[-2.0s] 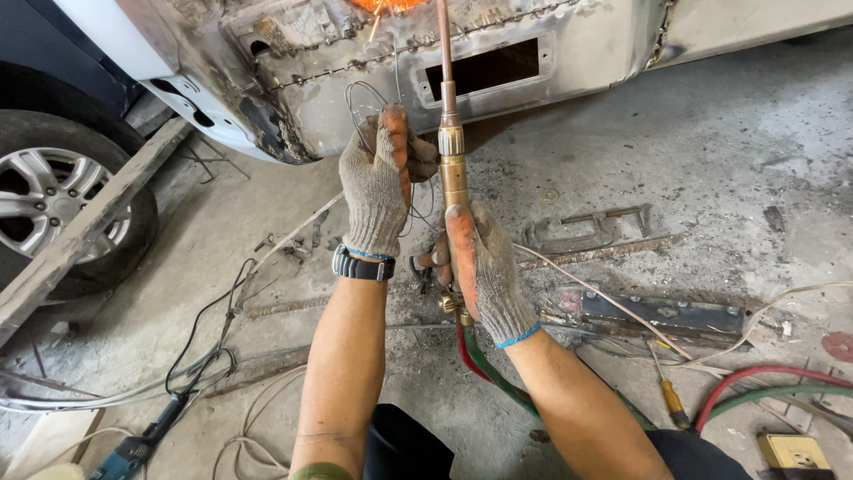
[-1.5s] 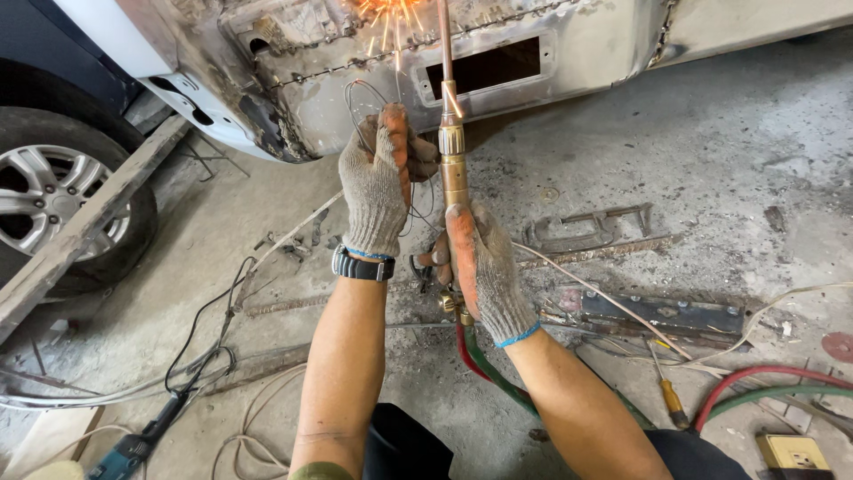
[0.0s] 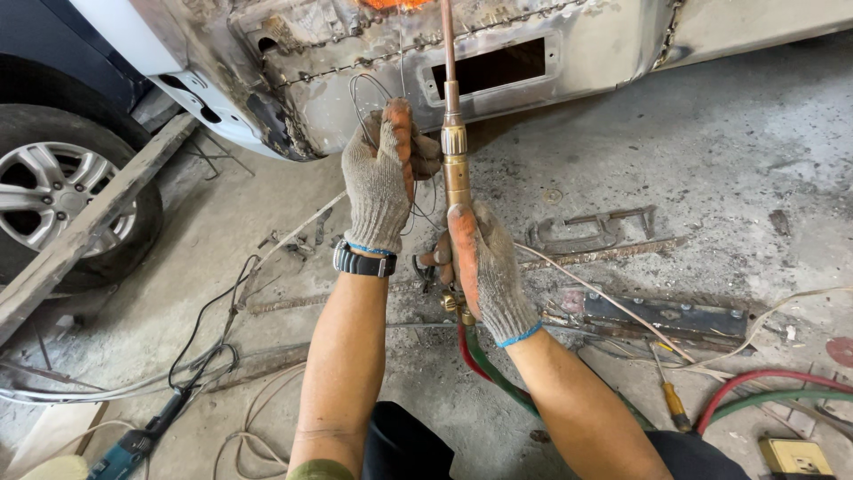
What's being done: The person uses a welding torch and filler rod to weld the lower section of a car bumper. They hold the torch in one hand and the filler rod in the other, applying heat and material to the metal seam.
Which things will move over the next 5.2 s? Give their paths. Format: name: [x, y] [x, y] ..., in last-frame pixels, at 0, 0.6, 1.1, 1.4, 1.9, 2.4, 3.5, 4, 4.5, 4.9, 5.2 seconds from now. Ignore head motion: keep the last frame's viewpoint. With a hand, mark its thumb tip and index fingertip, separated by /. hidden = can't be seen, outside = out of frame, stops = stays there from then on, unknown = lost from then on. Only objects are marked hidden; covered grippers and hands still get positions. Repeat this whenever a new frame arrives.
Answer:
brass gas welding torch: [454, 159] [452, 159] [453, 158] [454, 157] [454, 159] [481, 156] [669, 126] [586, 139] [498, 146] [478, 172] [414, 229]
thin bent filler wire: [388, 105] [383, 108] [387, 102] [385, 101] [390, 100] [378, 162] [432, 400] [384, 281] [367, 126] [322, 260] [340, 296]
left hand: [396, 113]/[411, 111] [391, 115]/[407, 109] [393, 110]/[410, 115] [393, 110]/[409, 107] [396, 113]/[409, 108] [381, 160]/[402, 176] [432, 356]/[433, 338] [401, 309]/[415, 306] [360, 169]/[380, 180] [345, 295]/[346, 277] [345, 345]/[363, 334]
right hand: [457, 207]/[449, 219] [455, 210]/[449, 223] [453, 210]/[447, 220] [453, 210]/[445, 219] [455, 209]/[447, 219] [481, 207]/[465, 217] [637, 181]/[607, 182] [567, 191]/[541, 197] [495, 184]/[476, 200] [471, 219]/[459, 224] [395, 279]/[399, 258]

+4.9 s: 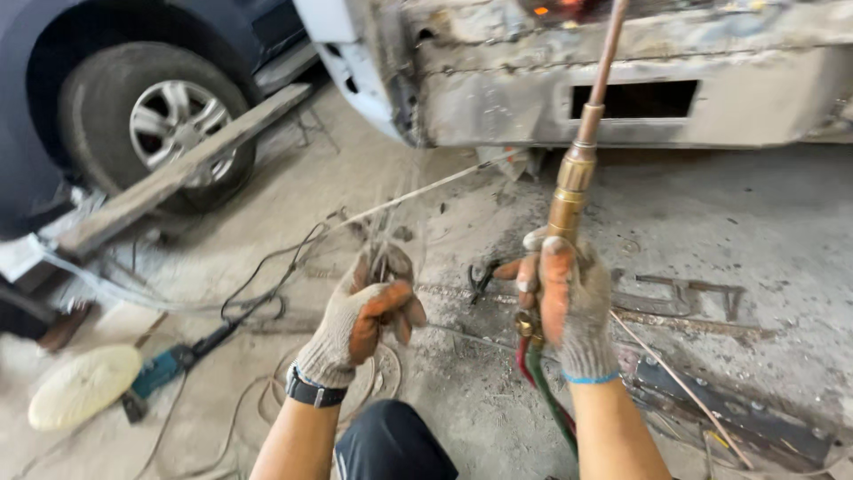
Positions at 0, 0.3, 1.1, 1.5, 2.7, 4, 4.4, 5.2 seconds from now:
brass gas welding torch: [569, 199] [484, 235] [492, 242] [467, 238] [418, 283] [546, 197] [589, 182] [582, 150]
thin bent filler wire: [389, 240] [395, 278] [408, 296] [377, 282] [315, 312] [383, 152] [386, 120] [418, 113]
left hand: [402, 280]/[406, 262] [387, 326]/[405, 320] [363, 331]/[363, 307] [329, 321]/[333, 308] [293, 325]/[270, 305] [377, 173]/[377, 144] [381, 134]/[394, 120] [413, 142]/[405, 107]
right hand: [548, 244]/[531, 243] [452, 278]/[459, 258] [457, 273]/[470, 273] [435, 279]/[448, 288] [400, 320]/[424, 325] [530, 226]/[509, 237] [572, 214]/[547, 228] [566, 191]/[534, 207]

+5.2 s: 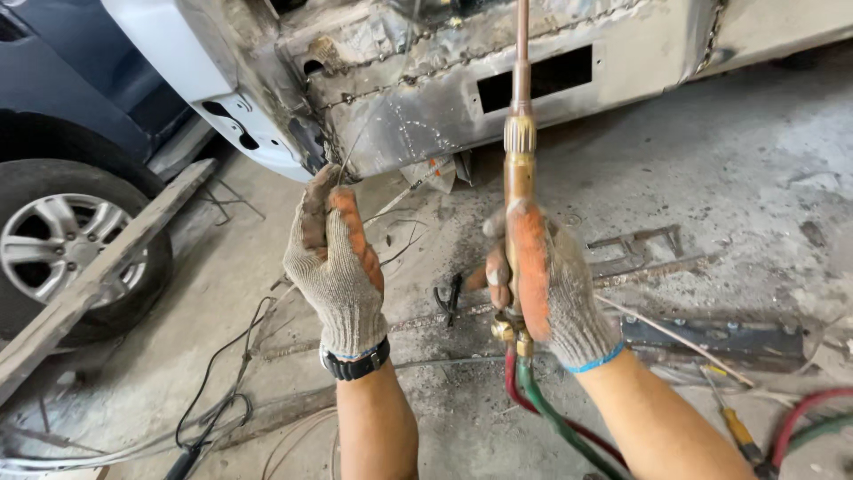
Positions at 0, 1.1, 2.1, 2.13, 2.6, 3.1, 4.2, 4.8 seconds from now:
brass gas welding torch: [520, 163] [512, 187] [506, 187] stops
thin bent filler wire: [340, 176] [367, 192] [366, 201] [366, 200] [364, 200] [367, 198] stops
left hand: [344, 207]/[325, 174] [358, 212]/[353, 194] [360, 226]/[351, 206] [360, 227]/[350, 206] [359, 232]/[349, 207] [363, 226]/[354, 203] stops
right hand: [520, 208]/[493, 234] [512, 223]/[495, 251] [503, 226]/[491, 256] stops

